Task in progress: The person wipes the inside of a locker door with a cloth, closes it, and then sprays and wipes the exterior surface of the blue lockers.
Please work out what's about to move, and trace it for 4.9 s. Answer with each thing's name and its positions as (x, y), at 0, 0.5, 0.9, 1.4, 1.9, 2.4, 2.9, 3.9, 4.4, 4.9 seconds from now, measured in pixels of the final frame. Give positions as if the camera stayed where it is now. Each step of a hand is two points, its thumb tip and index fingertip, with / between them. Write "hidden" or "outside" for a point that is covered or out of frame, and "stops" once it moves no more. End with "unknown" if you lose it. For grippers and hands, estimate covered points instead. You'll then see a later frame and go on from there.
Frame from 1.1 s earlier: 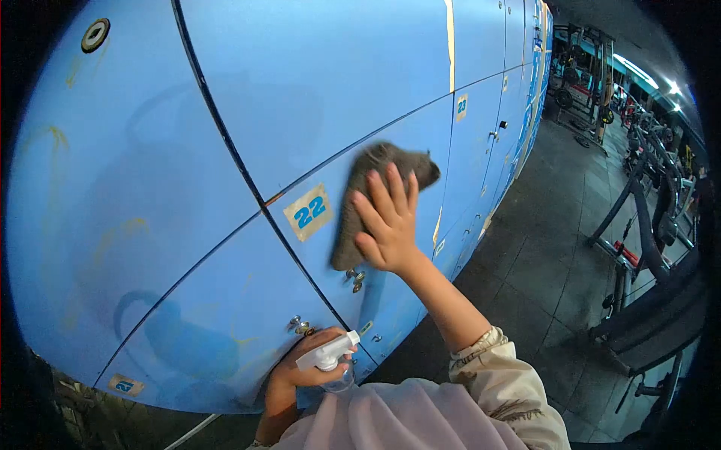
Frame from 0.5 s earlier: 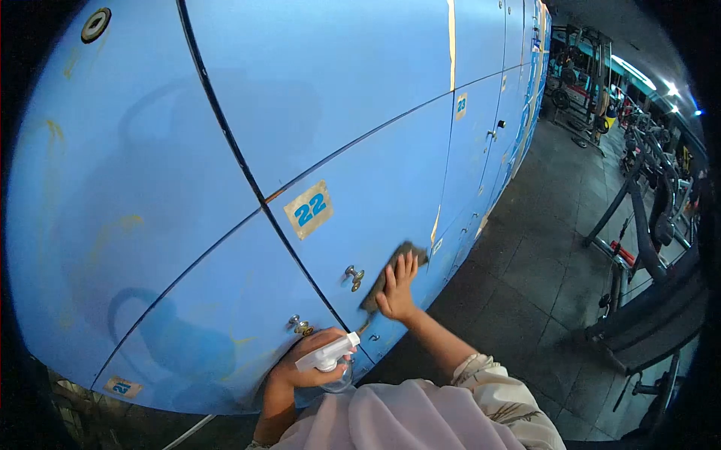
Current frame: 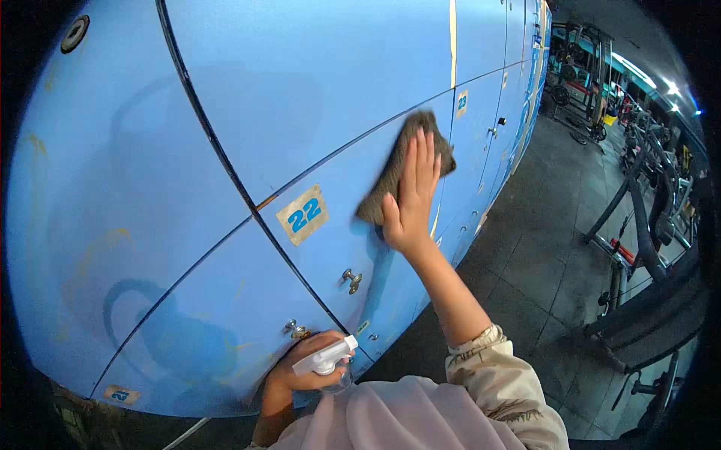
dark olive cleaning cloth: (410, 166) (411, 264) (432, 124) (429, 227) (435, 192) (432, 225) (431, 206) (386, 304) (375, 148) (385, 279)
right hand: (382, 194)/(410, 140) (397, 275)/(414, 245) (408, 138)/(437, 92) (417, 238)/(437, 209) (424, 196)/(443, 166) (425, 228)/(441, 204) (420, 207)/(443, 181) (369, 319)/(387, 291) (337, 198)/(339, 134) (362, 303)/(372, 274)

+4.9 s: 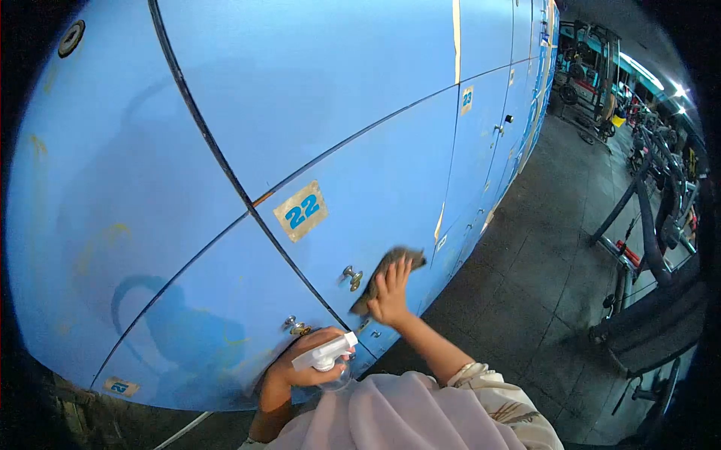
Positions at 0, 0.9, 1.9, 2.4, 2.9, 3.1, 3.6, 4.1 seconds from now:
dark olive cleaning cloth: (388, 277) (372, 279) (374, 262) (379, 260) (378, 261) (375, 264) (375, 263) (458, 248)
right hand: (364, 300)/(375, 271) (335, 317)/(363, 275) (352, 282)/(361, 259) (352, 279)/(366, 261) (349, 272)/(366, 261) (348, 282)/(362, 265) (348, 274)/(365, 262) (503, 233)/(468, 213)

